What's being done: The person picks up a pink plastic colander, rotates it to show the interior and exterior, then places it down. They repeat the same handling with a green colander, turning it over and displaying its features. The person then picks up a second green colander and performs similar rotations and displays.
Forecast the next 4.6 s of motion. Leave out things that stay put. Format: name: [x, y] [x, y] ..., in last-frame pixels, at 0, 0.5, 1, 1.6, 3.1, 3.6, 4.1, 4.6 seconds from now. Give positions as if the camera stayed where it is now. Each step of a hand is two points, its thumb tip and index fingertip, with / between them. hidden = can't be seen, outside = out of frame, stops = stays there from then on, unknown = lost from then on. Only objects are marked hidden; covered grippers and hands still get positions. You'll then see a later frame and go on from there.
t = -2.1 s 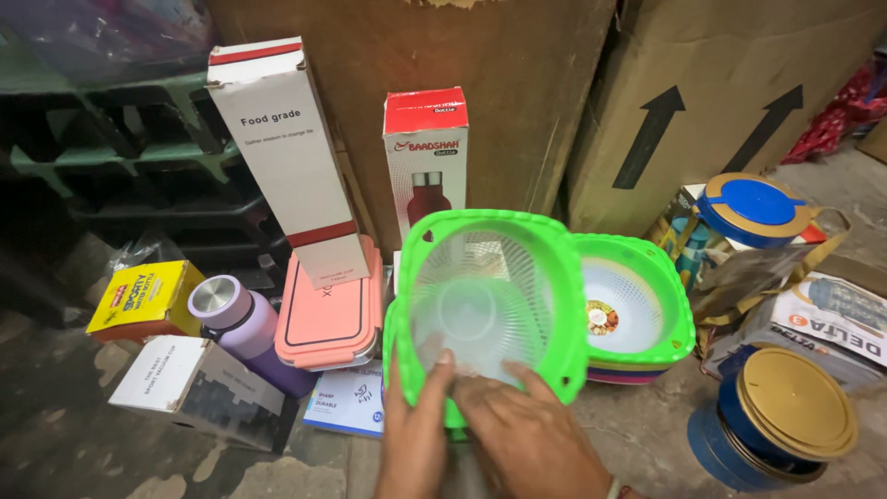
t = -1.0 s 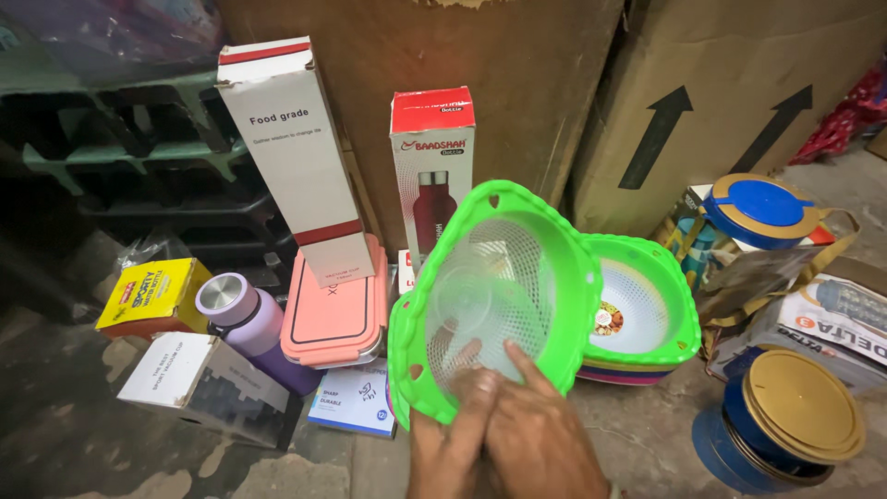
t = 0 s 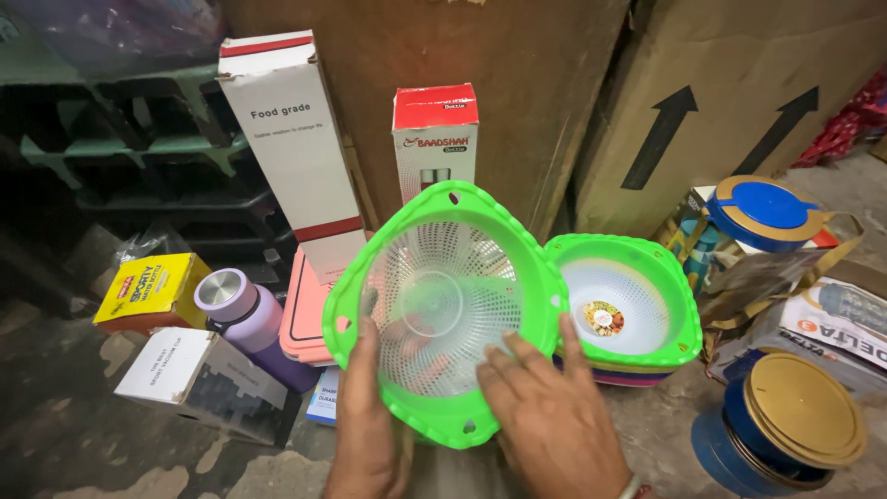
green-rimmed plastic colander: [446, 312] [501, 353] [487, 338] [486, 354] [474, 330] [477, 324] [487, 325] [480, 377]
left hand: [363, 333]/[390, 295] [416, 335]/[440, 316] [403, 329]/[422, 310] [392, 316]/[407, 295] [430, 327]/[434, 283] [511, 376]/[469, 299] [517, 372]/[457, 294] [353, 305]/[388, 303]
right hand: [509, 413]/[492, 372] [462, 440]/[452, 363] [442, 456]/[443, 406] [543, 389]/[537, 360] [508, 434]/[479, 352] [513, 372]/[480, 333] [529, 395]/[492, 368] [570, 346]/[541, 332]

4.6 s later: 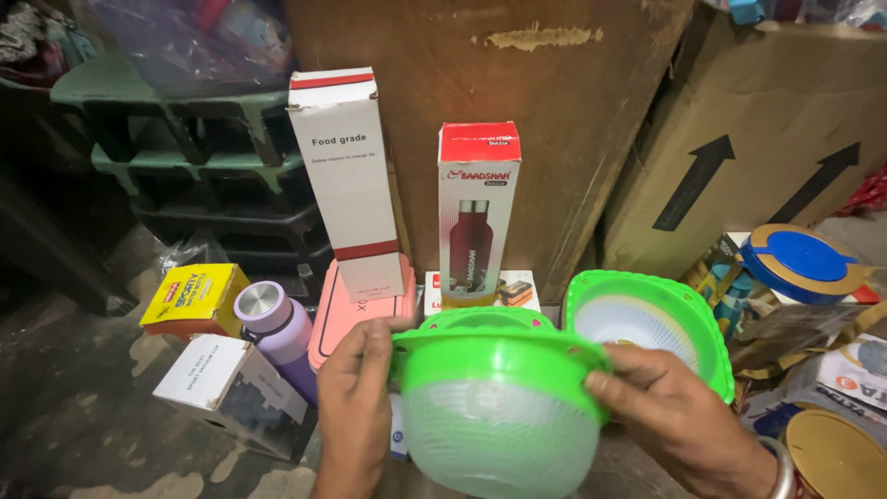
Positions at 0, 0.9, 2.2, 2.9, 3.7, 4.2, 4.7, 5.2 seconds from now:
green-rimmed plastic colander: [499, 409] [514, 398] [504, 399] [524, 421] [527, 395] [520, 393] [513, 390] [522, 384]
left hand: [379, 325]/[412, 326] [437, 366]/[466, 379] [434, 361]/[450, 385] [492, 394]/[484, 411] [408, 353]/[445, 394] [421, 369]/[448, 387] [465, 373]/[460, 364] [464, 371]/[460, 352]
right hand: [593, 385]/[563, 368] [551, 368]/[560, 320] [506, 410]/[535, 331] [540, 386]/[548, 336] [625, 343]/[608, 335] [583, 360]/[590, 317] [489, 424]/[546, 330] [476, 438]/[506, 338]

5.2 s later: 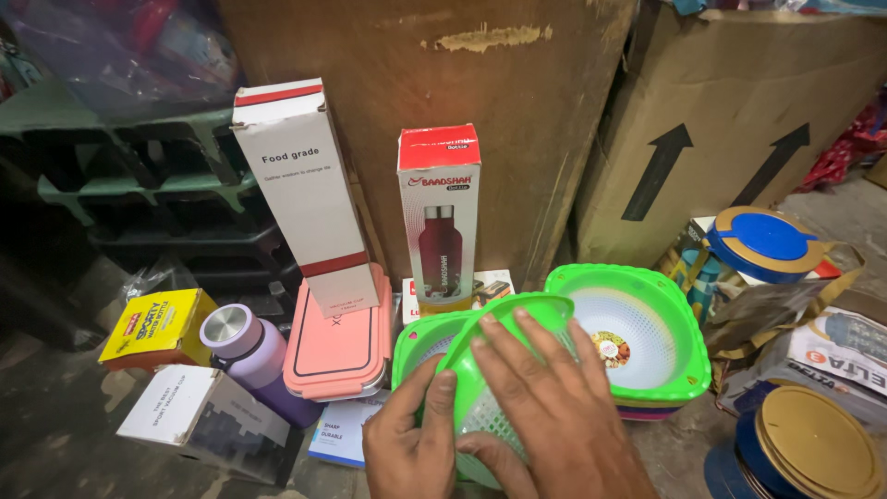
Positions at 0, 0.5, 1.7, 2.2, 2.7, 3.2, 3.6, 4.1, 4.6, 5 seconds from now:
green-rimmed plastic colander: [506, 385] [510, 391] [503, 388] [501, 390] [500, 390] [501, 390] [515, 379] [518, 369] [501, 385] [506, 398]
left hand: [448, 377]/[444, 358] [454, 381]/[446, 364] [447, 378]/[441, 365] [445, 377]/[439, 361] [442, 375]/[440, 363] [445, 374]/[439, 360] [451, 376]/[450, 355] [412, 371]/[457, 406] [419, 372]/[457, 381] [427, 370]/[439, 417]
right hand: [463, 444]/[484, 342] [501, 393]/[557, 305] [482, 453]/[541, 323] [484, 460]/[540, 322] [479, 476]/[538, 318] [481, 461]/[539, 317] [501, 433]/[570, 305] [578, 348]/[575, 318] [480, 432]/[471, 375] [525, 386]/[539, 323]

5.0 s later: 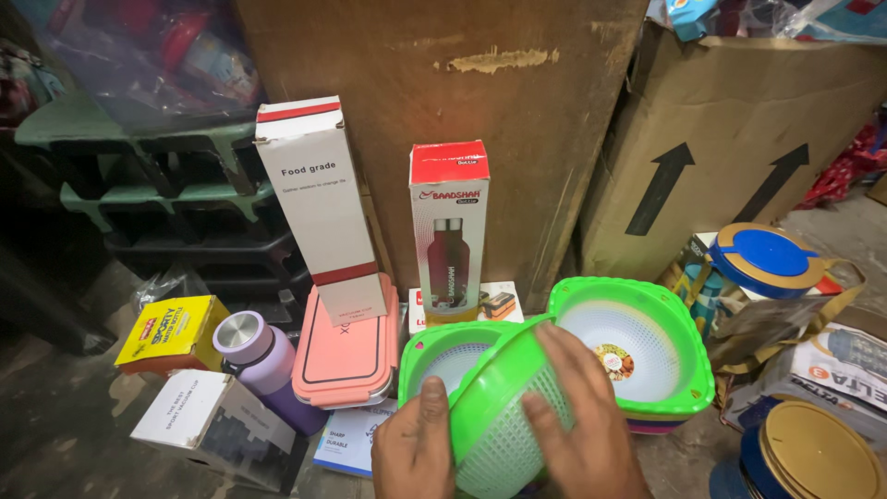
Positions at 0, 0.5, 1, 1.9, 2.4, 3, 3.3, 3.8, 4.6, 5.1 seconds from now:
green-rimmed plastic colander: [510, 409] [511, 399] [517, 414] [505, 397] [519, 381] [510, 397] [510, 406] [512, 383] [528, 381] [538, 393]
left hand: [432, 380]/[443, 427] [436, 384]/[458, 413] [446, 386]/[458, 415] [423, 371]/[461, 389] [411, 370]/[465, 400] [406, 381]/[461, 406] [409, 381]/[454, 435] [417, 374]/[472, 379] [452, 375]/[493, 383] [482, 377]/[509, 405]
right hand: [529, 397]/[543, 335] [478, 459]/[483, 391] [565, 365]/[565, 330] [489, 467]/[572, 333] [567, 372]/[579, 324] [482, 457]/[471, 414] [528, 393]/[545, 330] [452, 456]/[449, 417] [467, 464]/[473, 425] [492, 456]/[516, 372]

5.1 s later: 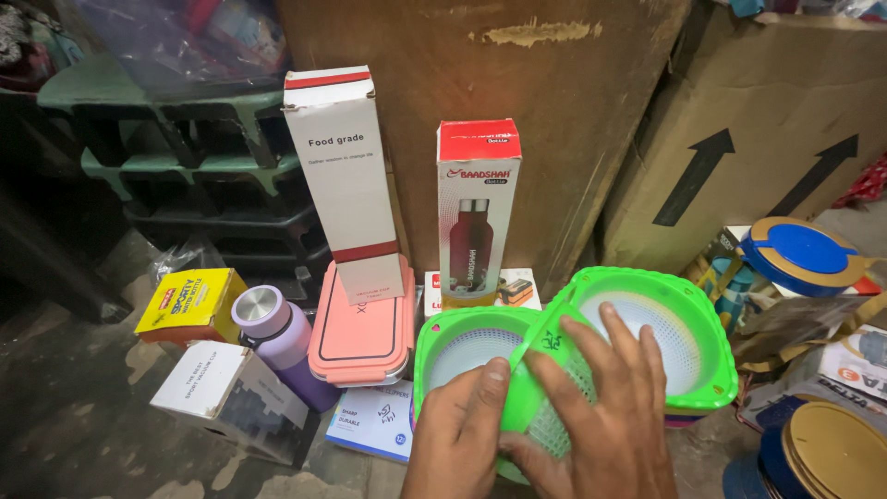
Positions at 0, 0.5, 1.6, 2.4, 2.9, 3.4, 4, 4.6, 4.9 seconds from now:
green-rimmed plastic colander: [554, 381] [541, 392] [542, 378] [543, 396] [526, 378] [486, 369] [498, 375] [496, 386] [497, 388]
left hand: [499, 363]/[523, 392] [468, 361]/[507, 381] [545, 470]/[526, 464] [442, 374]/[458, 343] [451, 365]/[446, 330] [396, 340]/[409, 317] [422, 347]/[414, 327] [449, 393]/[405, 354] [450, 401]/[402, 347]
right hand: [505, 441]/[534, 360] [551, 397]/[559, 324] [674, 325]/[596, 305] [620, 368]/[592, 328] [516, 429]/[516, 366] [555, 430]/[559, 411] [570, 386]/[583, 341] [558, 405]/[581, 362] [547, 415]/[560, 372]

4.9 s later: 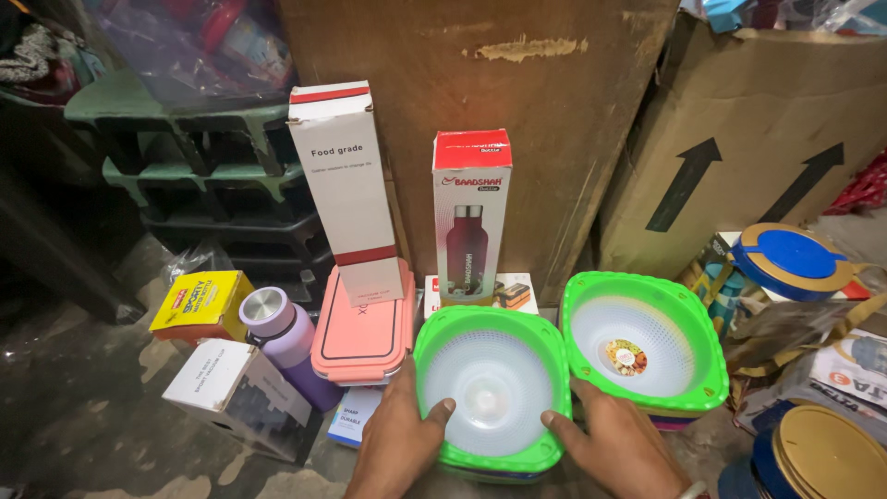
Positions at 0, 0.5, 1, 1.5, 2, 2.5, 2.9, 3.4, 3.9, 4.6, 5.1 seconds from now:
green-rimmed plastic colander with sticker: [642, 340] [642, 339] [639, 339] [646, 336] [630, 314] [649, 333] [650, 331] [648, 326] [563, 312] [521, 346] [466, 358]
left hand: [450, 402]/[404, 349] [498, 491]/[489, 429] [493, 472]/[500, 468] [511, 495]/[506, 451] [520, 403]/[521, 391] [514, 403]/[511, 396] [518, 403]/[515, 398] [518, 402]/[515, 400] [496, 390]/[486, 346] [490, 376]/[452, 331] [405, 343]/[413, 315]
right hand: [546, 417]/[559, 376] [593, 383]/[600, 377] [625, 399]/[605, 381] [623, 392]/[615, 368] [604, 387]/[607, 362] [633, 384]/[616, 356] [637, 376]/[626, 356] [598, 372]/[621, 346] [546, 425]/[533, 387] [518, 439]/[500, 394] [540, 437]/[523, 403]

